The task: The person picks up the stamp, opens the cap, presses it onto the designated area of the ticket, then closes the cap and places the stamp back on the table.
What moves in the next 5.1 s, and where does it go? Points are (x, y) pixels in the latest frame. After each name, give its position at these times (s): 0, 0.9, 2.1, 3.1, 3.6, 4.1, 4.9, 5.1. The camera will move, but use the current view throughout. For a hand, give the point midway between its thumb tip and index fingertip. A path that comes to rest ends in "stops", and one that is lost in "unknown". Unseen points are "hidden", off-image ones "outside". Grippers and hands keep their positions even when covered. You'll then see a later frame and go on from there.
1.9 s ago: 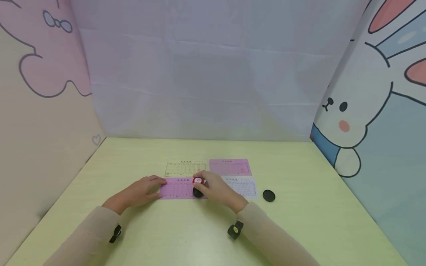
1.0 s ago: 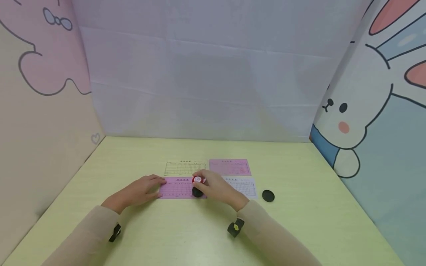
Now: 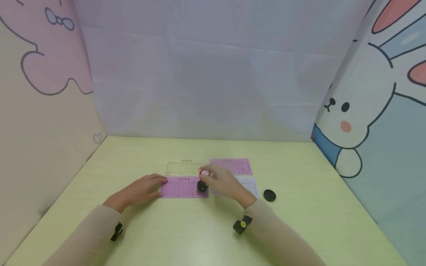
red-handled stamp: (204, 180) (214, 176) (240, 175) (253, 182) stops
left hand: (164, 187) (171, 182) (212, 183) (216, 189) unknown
right hand: (199, 173) (210, 168) (236, 167) (249, 175) (250, 179) stops

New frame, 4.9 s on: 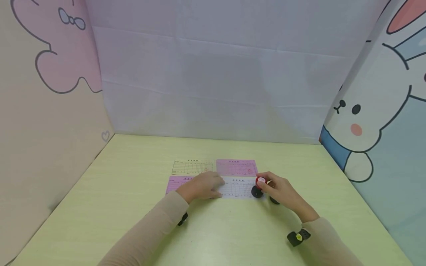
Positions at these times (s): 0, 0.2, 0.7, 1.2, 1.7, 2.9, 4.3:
red-handled stamp: (259, 186) (259, 186) (258, 187) (258, 186) (258, 186) (258, 186) (274, 181)
right hand: (256, 181) (256, 181) (256, 181) (256, 181) (256, 182) (256, 180) (275, 173)

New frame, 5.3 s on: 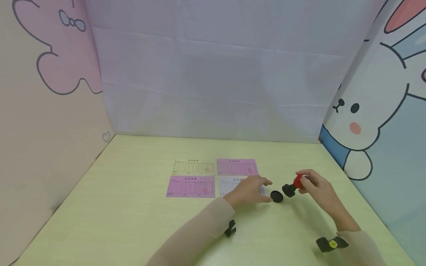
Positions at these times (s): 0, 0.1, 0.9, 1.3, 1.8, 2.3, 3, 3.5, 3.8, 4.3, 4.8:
red-handled stamp: (294, 185) (295, 185) (300, 184) (300, 184) (299, 184) (298, 184) (293, 181) (280, 180) (270, 179) (264, 178) (260, 179)
round black stamp cap: (276, 197) (276, 197) (277, 196) (277, 196) (277, 197) (275, 193) (268, 186) (257, 182) (252, 182) (248, 181) (248, 180)
left hand: (271, 193) (273, 193) (279, 197) (279, 198) (278, 199) (277, 195) (269, 188) (259, 185) (255, 184) (251, 184) (250, 182)
right hand: (298, 174) (299, 174) (303, 174) (302, 173) (302, 174) (302, 173) (297, 172) (286, 172) (277, 172) (271, 172) (266, 174)

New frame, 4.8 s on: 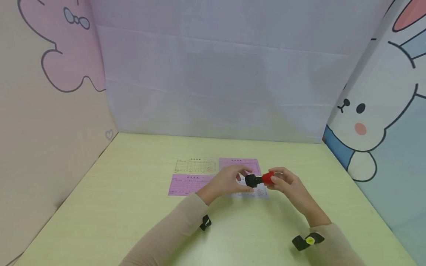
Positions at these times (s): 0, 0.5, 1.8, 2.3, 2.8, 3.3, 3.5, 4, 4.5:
red-handled stamp: (262, 179) (262, 179) (258, 178) (257, 177) (258, 175) (259, 175) (261, 174) (266, 177) (277, 177)
round black stamp cap: (250, 180) (249, 180) (244, 176) (244, 174) (245, 174) (245, 174) (247, 176) (257, 183) (270, 185)
left hand: (252, 182) (251, 183) (245, 176) (246, 175) (247, 174) (245, 173) (244, 173) (241, 173) (234, 172)

